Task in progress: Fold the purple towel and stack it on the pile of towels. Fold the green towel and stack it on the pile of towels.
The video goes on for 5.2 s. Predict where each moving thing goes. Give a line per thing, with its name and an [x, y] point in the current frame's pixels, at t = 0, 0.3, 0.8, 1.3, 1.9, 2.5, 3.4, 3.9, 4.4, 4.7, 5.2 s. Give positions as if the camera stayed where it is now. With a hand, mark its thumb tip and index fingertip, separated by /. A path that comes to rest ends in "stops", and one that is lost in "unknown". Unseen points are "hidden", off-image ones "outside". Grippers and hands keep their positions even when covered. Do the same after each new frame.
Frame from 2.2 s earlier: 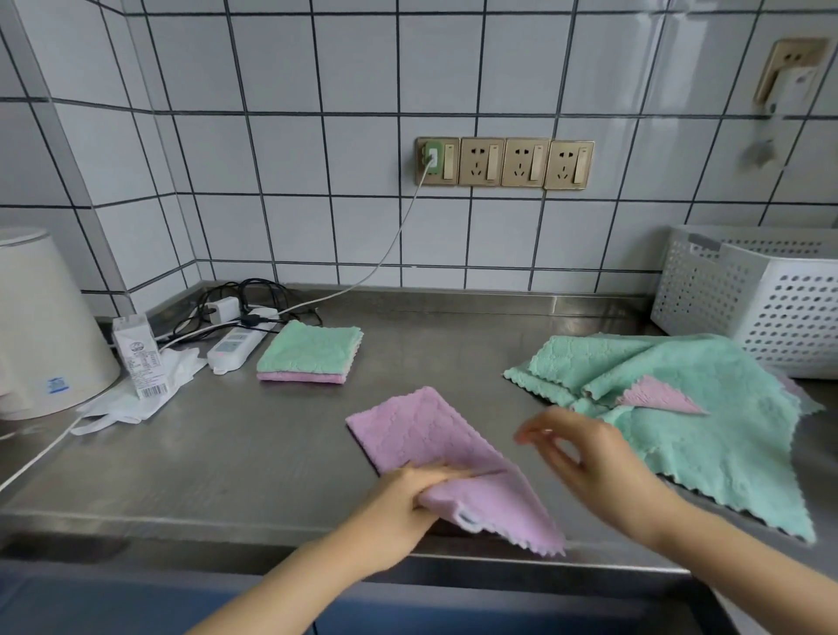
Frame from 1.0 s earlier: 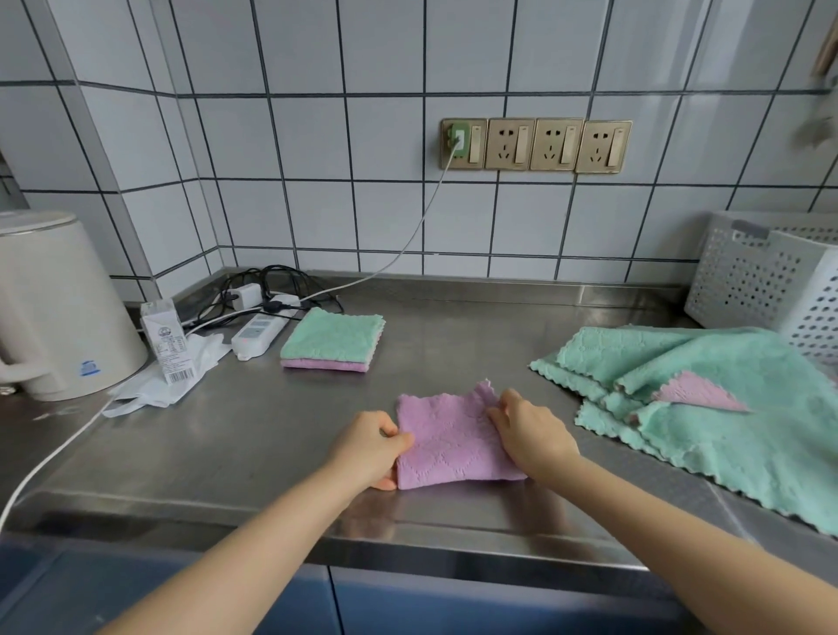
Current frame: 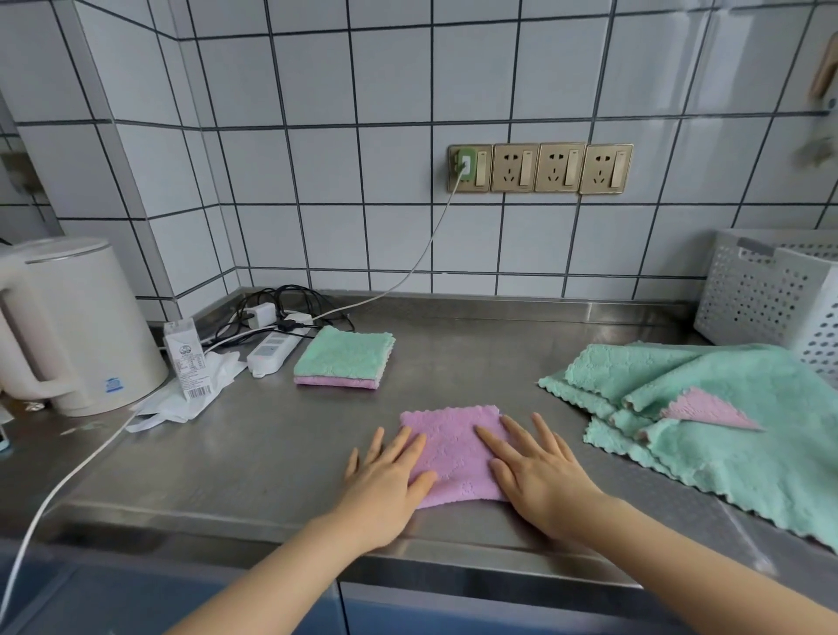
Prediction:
purple towel: [454, 454] [457, 453] [450, 428] [348, 307] [350, 351] [350, 345] stops
green towel with pink back: [703, 395] [703, 395] [703, 395] [703, 395] [703, 395] [703, 395] [677, 400] [645, 357] [566, 346] [510, 409] [472, 468]
left hand: [431, 468]/[423, 429] [430, 467]/[416, 414] [424, 431]/[419, 405] [320, 302]/[306, 275] [324, 349]/[321, 332] [348, 359]/[356, 346] [666, 418]/[664, 383] [624, 360]/[634, 365] [485, 340]/[480, 345] [429, 303]/[413, 309] [399, 374]/[398, 376]
right hand: [504, 465]/[479, 417] [511, 461]/[493, 415] [485, 445]/[485, 388] [375, 328]/[370, 302] [377, 357]/[373, 338] [433, 379]/[422, 370] [716, 409]/[724, 401] [728, 295]/[716, 286] [708, 282]/[719, 303] [656, 267]/[678, 289] [576, 392]/[563, 393]

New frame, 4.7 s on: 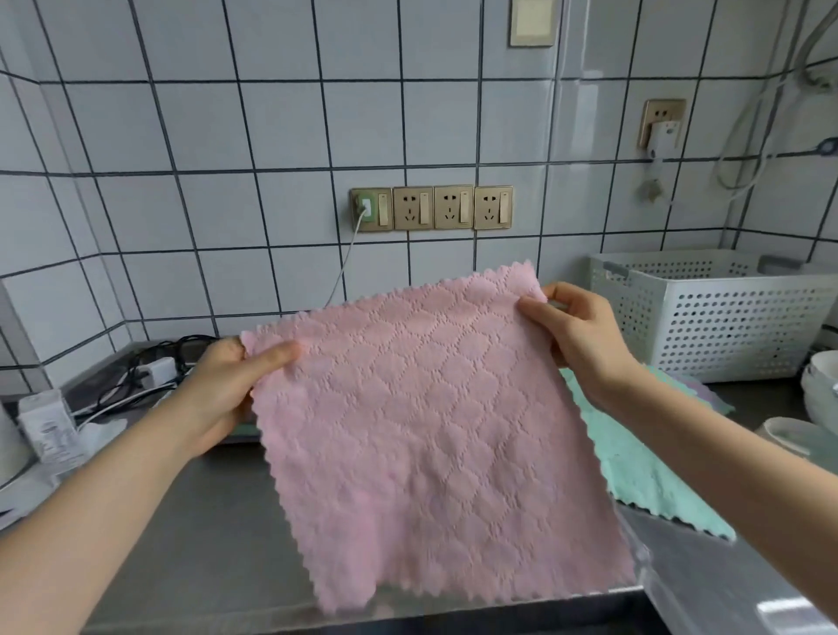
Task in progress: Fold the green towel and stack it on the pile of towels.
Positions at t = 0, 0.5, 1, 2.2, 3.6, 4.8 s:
green towel with pink back: [432, 439] [405, 504] [400, 507] [399, 519] [409, 478] [426, 516]
left hand: [314, 353]/[305, 358] [311, 421]/[309, 423] [337, 576]/[360, 518] [280, 555]/[264, 582] [317, 478]/[323, 446] [372, 556]/[435, 524]
right hand: [520, 300]/[537, 319] [482, 415]/[471, 418] [460, 557]/[456, 542] [529, 541]/[542, 546] [475, 449]/[472, 421] [460, 513]/[451, 515]

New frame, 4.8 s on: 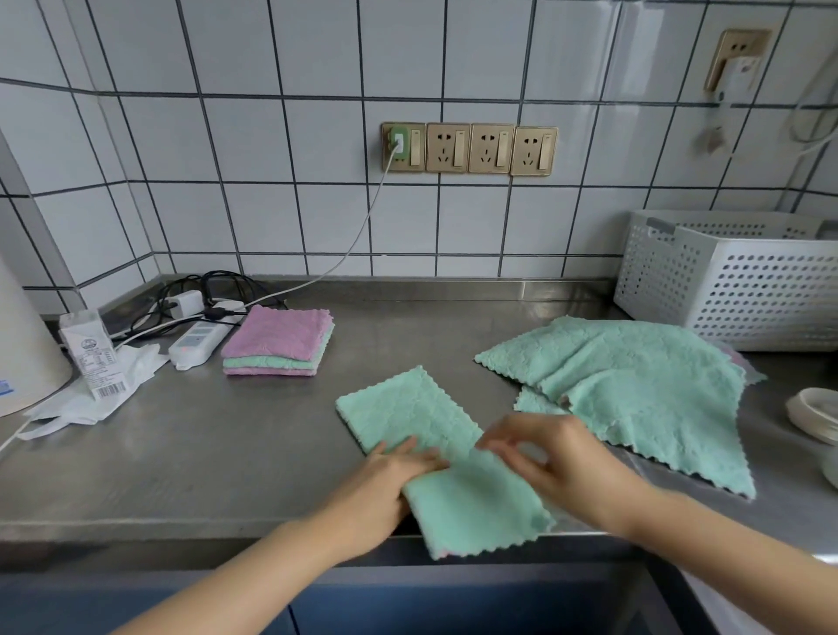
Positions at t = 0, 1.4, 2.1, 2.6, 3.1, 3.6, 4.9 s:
green towel with pink back: [439, 458] [409, 427] [402, 432] [402, 430] [396, 412] [283, 292] [264, 315]
left hand: [394, 482]/[457, 459] [364, 426]/[356, 440] [384, 438]/[370, 396] [368, 411]/[337, 382] [371, 401]/[375, 389] [257, 286]/[255, 267] [291, 350]/[301, 326]
right hand: [487, 447]/[476, 450] [455, 389]/[458, 401] [441, 424]/[439, 389] [444, 426]/[444, 386] [430, 415]/[433, 372] [331, 308]/[324, 279] [368, 371]/[366, 354]

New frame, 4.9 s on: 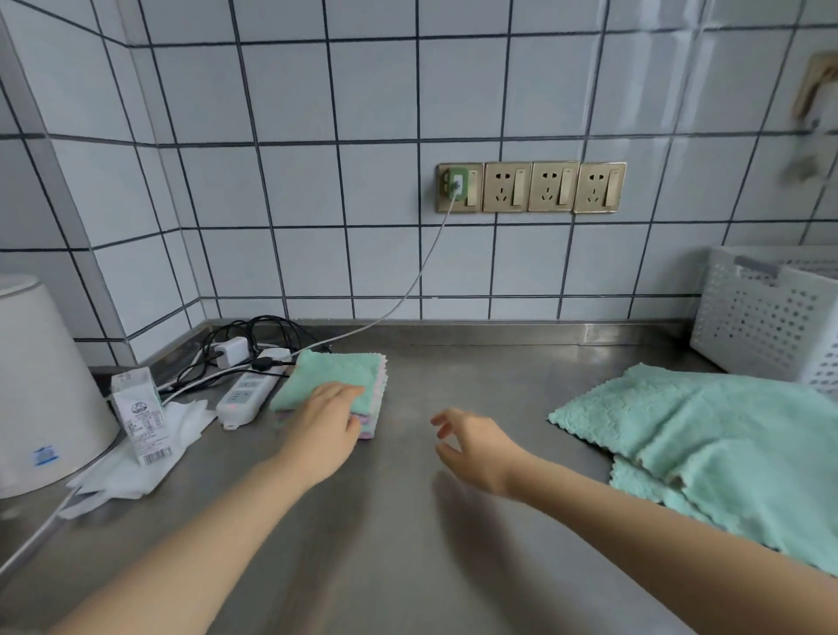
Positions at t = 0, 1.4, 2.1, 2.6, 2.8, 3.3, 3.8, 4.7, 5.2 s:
green towel with pink back: [727, 439] [689, 437] [551, 380] [478, 502] [481, 528] [478, 512] [475, 499] stops
left hand: [352, 413]/[361, 385] [654, 430]/[640, 429] [467, 324]/[474, 324] [402, 396]/[390, 404] [398, 447]/[395, 445] [453, 508]/[456, 446] outside/[476, 562] [363, 594]/[424, 555] [389, 493]/[385, 504]
right hand: [440, 441]/[434, 417] [760, 341]/[765, 357] [830, 257]/[803, 270] [643, 378]/[633, 381] [627, 426]/[616, 419] [598, 492]/[579, 493] outside/[612, 596] [681, 634]/[679, 620] [635, 469]/[669, 493]

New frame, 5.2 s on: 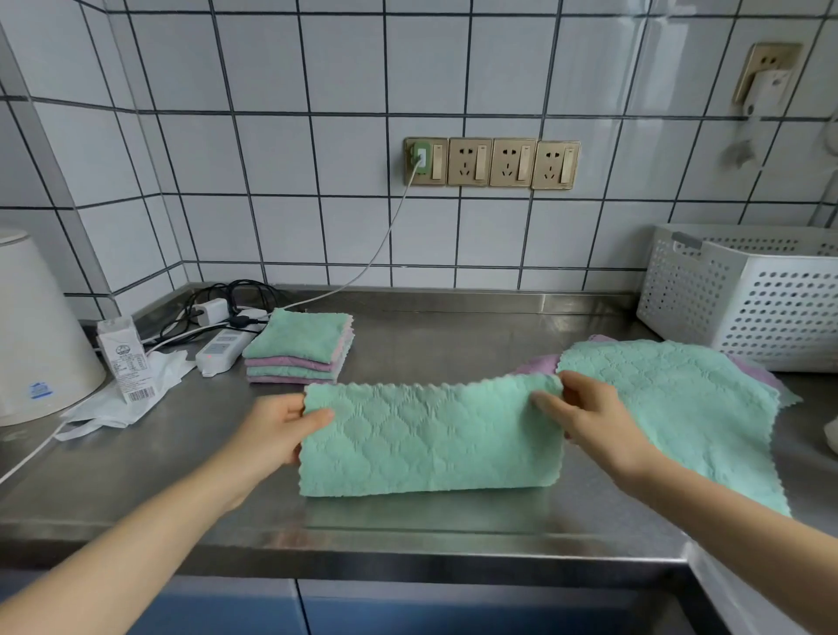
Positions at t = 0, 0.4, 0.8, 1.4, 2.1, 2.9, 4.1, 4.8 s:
green towel with pink back: [432, 441] [431, 442] [430, 440] [425, 438] [421, 440] [423, 448] [414, 443] [407, 451]
left hand: [333, 415]/[331, 426] [334, 410]/[320, 424] [334, 406]/[324, 418] [429, 489]/[418, 436] [457, 493]/[448, 437] [464, 492]/[481, 455] [365, 436]/[361, 439] [375, 448]/[373, 418]
right hand: [534, 396]/[556, 414] [517, 401]/[528, 413] [514, 400]/[526, 406] [467, 479]/[450, 430] [540, 474]/[496, 430] [484, 518]/[490, 514] [456, 404]/[463, 414] [444, 420]/[443, 407]

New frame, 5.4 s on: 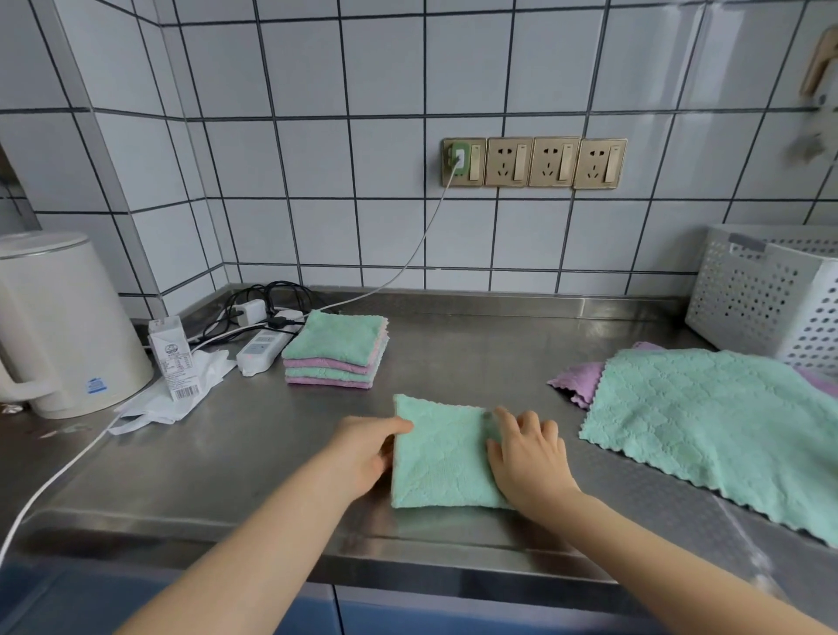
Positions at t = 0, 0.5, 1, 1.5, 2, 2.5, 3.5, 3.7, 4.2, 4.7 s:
green towel with pink back: [448, 453] [359, 329] [340, 331] [336, 329] stops
green towel with pink back: [724, 423] [724, 423] [724, 423] [724, 423] [724, 423] [724, 423] [690, 409] [691, 401] [665, 349] [557, 342]
left hand: [412, 434]/[414, 425] [327, 307]/[329, 295] [314, 320]/[304, 312] [312, 321]/[313, 320] [444, 388]/[451, 376] [663, 476]/[666, 449] [667, 429]/[658, 441] [670, 402]/[657, 416] [602, 343]/[609, 343] [472, 238]/[462, 261]
right hand: [492, 434]/[498, 409] [407, 329]/[413, 326] [379, 326]/[385, 316] [375, 335]/[372, 320] [538, 405]/[521, 396] [735, 515]/[742, 494] [711, 470]/[743, 473] [777, 469]/[777, 459] outside/[798, 318] [731, 225]/[761, 265]

